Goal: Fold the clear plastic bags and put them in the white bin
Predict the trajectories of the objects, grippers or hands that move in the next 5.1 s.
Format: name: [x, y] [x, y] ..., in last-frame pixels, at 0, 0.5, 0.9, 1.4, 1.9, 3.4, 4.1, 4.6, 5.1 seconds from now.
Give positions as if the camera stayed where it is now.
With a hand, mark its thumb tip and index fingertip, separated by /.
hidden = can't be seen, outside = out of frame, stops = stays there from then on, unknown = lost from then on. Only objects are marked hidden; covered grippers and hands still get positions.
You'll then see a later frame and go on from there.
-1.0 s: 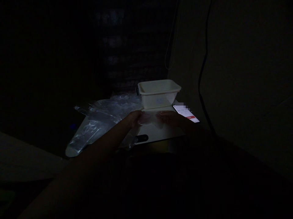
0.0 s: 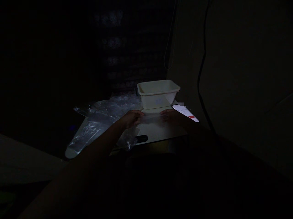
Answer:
clear plastic bag: [152, 117] [153, 122] [156, 120] [151, 123] [150, 123] [154, 122] [153, 122] [156, 123] [156, 123]
left hand: [140, 117]/[143, 115] [145, 120]/[145, 115] [148, 120]/[148, 115] [151, 127]/[149, 119] [149, 127]/[149, 120] [150, 127]/[147, 119] [151, 128]/[149, 120] [155, 129]/[153, 121] [156, 128]/[153, 119]

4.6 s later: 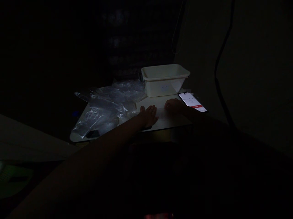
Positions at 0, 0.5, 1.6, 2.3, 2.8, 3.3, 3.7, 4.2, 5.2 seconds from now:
clear plastic bag: [160, 111] [160, 112] [157, 101] [158, 100] [158, 99] [158, 99] [158, 99] [159, 100] [157, 108]
left hand: [158, 118]/[157, 109] [160, 116]/[157, 108] [155, 102]/[154, 103] [154, 103]/[153, 103] [154, 103]/[153, 103] [153, 103]/[152, 103] [153, 103]/[153, 102] [152, 104]/[154, 100] unknown
right hand: [166, 107]/[166, 109] [167, 107]/[166, 108] [158, 104]/[159, 104] [160, 102]/[164, 103] stops

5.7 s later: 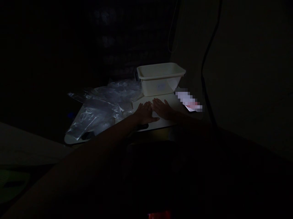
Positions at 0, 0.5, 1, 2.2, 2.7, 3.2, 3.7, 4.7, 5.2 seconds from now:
clear plastic bag: [153, 111] [152, 112] [152, 112] [152, 113] [152, 113] [155, 108] [154, 108] [151, 100] [151, 98]
right hand: [155, 110]/[150, 106] [152, 113]/[149, 109] [151, 113]/[149, 108] [151, 113]/[150, 108] [150, 110]/[150, 108] [157, 103]/[157, 102] [155, 104]/[156, 103] [154, 97]/[153, 94] [155, 97]/[157, 98]

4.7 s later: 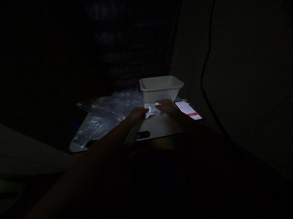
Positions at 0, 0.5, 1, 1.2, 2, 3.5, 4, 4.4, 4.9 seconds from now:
clear plastic bag: [152, 109] [153, 108] [162, 80] [161, 80] [166, 87] [154, 100] [150, 99] [149, 100] hidden
left hand: [149, 110]/[147, 112] [146, 106]/[144, 109] [143, 87]/[140, 90] [144, 87]/[141, 91] [145, 98]/[143, 97] [146, 105]/[142, 102] [147, 103]/[143, 101] [146, 103]/[143, 100] [142, 95]/[139, 92]
right hand: [155, 107]/[155, 104] [157, 107]/[158, 108] [166, 80]/[167, 83] [165, 80]/[167, 82] [170, 88]/[172, 89] [157, 102]/[159, 99] [149, 106]/[147, 109] [150, 100]/[146, 102] [157, 93]/[158, 95]

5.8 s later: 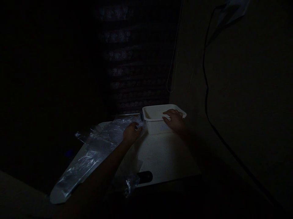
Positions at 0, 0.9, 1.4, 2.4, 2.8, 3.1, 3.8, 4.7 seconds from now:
clear plastic bag: [139, 127] [151, 134] [155, 137] [151, 135] [150, 136] [150, 137] [153, 139] [161, 138]
left hand: [142, 127]/[140, 126] [149, 124]/[149, 127] [147, 128]/[145, 128] [148, 129]/[146, 129] [150, 131]/[150, 129] [149, 130]/[148, 130] [150, 128]/[148, 130] [148, 131]/[147, 133]
right hand: [163, 117]/[162, 114] [157, 138]/[154, 127] [162, 133]/[161, 134] [157, 137]/[154, 122] [156, 137]/[153, 123] [157, 130]/[153, 127] [156, 135]/[153, 124] [172, 125]/[170, 127]

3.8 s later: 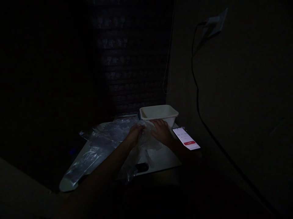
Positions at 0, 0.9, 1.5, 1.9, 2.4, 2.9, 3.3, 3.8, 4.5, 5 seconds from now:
clear plastic bag: [149, 135] [156, 135] [158, 123] [157, 138] [156, 142] [160, 145] [158, 144] [158, 144] stops
left hand: [146, 126]/[144, 127] [145, 129]/[144, 130] [144, 133]/[146, 129] [143, 154]/[149, 149] [156, 152]/[157, 148] [163, 163]/[158, 151] [155, 144]/[153, 143] [156, 140]/[154, 134] [152, 142]/[148, 137] [154, 143]/[150, 137]
right hand: [152, 131]/[149, 122] [165, 123]/[164, 125] [176, 124]/[171, 123] [169, 142]/[166, 142] [166, 145]/[162, 144] [171, 140]/[168, 135] [164, 149]/[159, 146] [163, 149]/[159, 146] [164, 150]/[160, 147] [162, 150]/[158, 144]

